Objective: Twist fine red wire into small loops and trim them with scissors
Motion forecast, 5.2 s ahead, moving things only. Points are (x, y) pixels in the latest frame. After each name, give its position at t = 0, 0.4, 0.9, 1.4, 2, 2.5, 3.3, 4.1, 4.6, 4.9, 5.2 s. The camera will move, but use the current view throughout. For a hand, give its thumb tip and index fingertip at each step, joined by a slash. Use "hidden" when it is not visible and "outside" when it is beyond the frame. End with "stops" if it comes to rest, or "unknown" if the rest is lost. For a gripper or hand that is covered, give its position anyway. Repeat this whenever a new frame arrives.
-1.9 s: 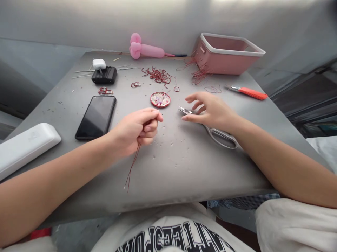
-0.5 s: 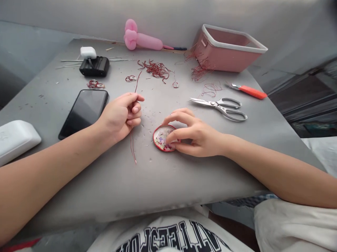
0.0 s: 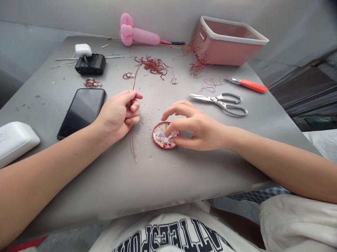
right hand: (170, 138)/(168, 139) (169, 138)/(167, 141) (166, 140)/(166, 143) (170, 131)/(172, 135) (173, 133)/(174, 136) (167, 134)/(170, 139) (168, 136)/(169, 140) (167, 131)/(170, 138) (178, 117)/(180, 121) (188, 113)/(186, 118) (170, 130)/(168, 133)

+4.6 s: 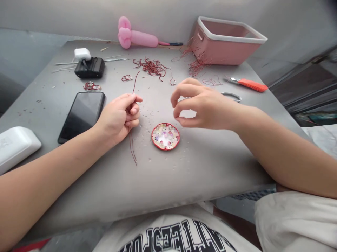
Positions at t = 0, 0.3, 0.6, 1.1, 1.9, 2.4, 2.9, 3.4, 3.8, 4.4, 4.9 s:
right hand: (176, 119)/(178, 124) (186, 115)/(184, 120) (168, 133)/(167, 135) (162, 132)/(161, 137) (159, 133)/(161, 138) (188, 111)/(189, 117) (189, 115)/(189, 119) (165, 135)/(160, 138) (163, 132)/(157, 135) (164, 139)/(161, 143) (165, 135)/(158, 140)

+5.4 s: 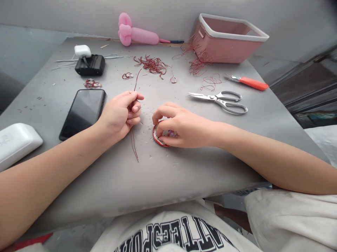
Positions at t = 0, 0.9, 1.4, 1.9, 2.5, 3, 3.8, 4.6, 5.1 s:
thin red wire strand: (131, 127) (146, 154) (146, 141) (166, 131) (167, 129) (166, 136) (169, 134) stops
small red dish of beads: (165, 134) (170, 126) (163, 91) stops
left hand: (136, 95)/(141, 98) (167, 125)/(172, 131) (158, 106)/(161, 111) (169, 133)/(172, 143) (166, 133)/(171, 139) (166, 136)/(169, 142) (171, 132)/(171, 139) (171, 133)/(170, 145) (173, 134)/(170, 147)
right hand: (161, 136)/(160, 140) (199, 95)/(201, 87) (192, 100)/(200, 88) (185, 107)/(192, 99) (176, 118)/(187, 113) (181, 120)/(175, 111) (177, 127)/(175, 132) (180, 136)/(201, 95) (180, 138)/(195, 96)

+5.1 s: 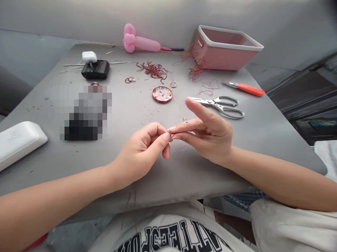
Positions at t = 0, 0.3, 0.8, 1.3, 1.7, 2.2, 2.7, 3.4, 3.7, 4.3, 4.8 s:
thin red wire strand: (167, 135) (169, 137) (170, 139) (171, 142) (173, 144) (171, 144) (171, 138) (161, 132) (163, 131) (169, 136) (169, 137)
left hand: (170, 134)/(167, 146) (170, 139)/(167, 150) (166, 142)/(167, 153) (164, 148)/(164, 158) (166, 146)/(169, 158) (170, 141)/(172, 138) (174, 137)/(172, 140) (162, 131)/(163, 134) (167, 128)/(164, 134) (171, 134)/(169, 145) (172, 134)/(171, 143)
right hand: (176, 138)/(188, 99) (175, 140)/(181, 105) (176, 142)/(182, 112) (177, 143)/(180, 105) (180, 144)/(187, 134) (177, 153)/(170, 136) (176, 138)/(174, 140) (189, 119)/(188, 122) (194, 114)/(194, 118) (178, 137)/(174, 143) (175, 137)/(172, 140)

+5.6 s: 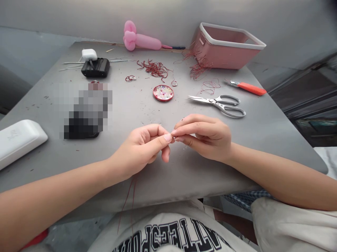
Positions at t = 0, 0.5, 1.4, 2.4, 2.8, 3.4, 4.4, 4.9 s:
thin red wire strand: (171, 137) (170, 138) (171, 134) (163, 137) (159, 129) (159, 127) (167, 131) (167, 130)
left hand: (174, 134)/(168, 147) (173, 135)/(167, 147) (172, 133)/(169, 139) (161, 140)/(166, 136) (158, 130)/(161, 131) (162, 126)/(160, 130) (168, 131)/(168, 138) (168, 130)/(166, 137)
right hand: (178, 138)/(171, 140) (176, 139)/(173, 139) (176, 135)/(173, 137) (179, 129)/(176, 132) (175, 94)/(170, 95) (164, 94)/(164, 92) (174, 132)/(171, 126) (174, 132)/(171, 127)

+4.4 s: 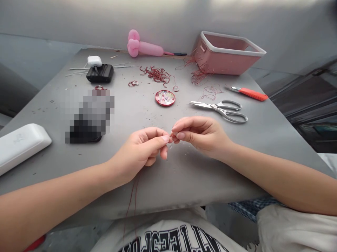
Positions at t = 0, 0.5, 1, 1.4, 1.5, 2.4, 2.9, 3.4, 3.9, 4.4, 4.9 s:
thin red wire strand: (169, 137) (169, 136) (169, 137) (164, 145) (163, 146) (165, 136) (166, 136) (166, 135) (169, 137) (171, 140) (171, 140)
right hand: (176, 138)/(174, 132) (176, 138)/(173, 133) (177, 139)/(173, 138) (170, 147)/(167, 145) (170, 146)/(165, 143) (192, 122)/(188, 124) unknown

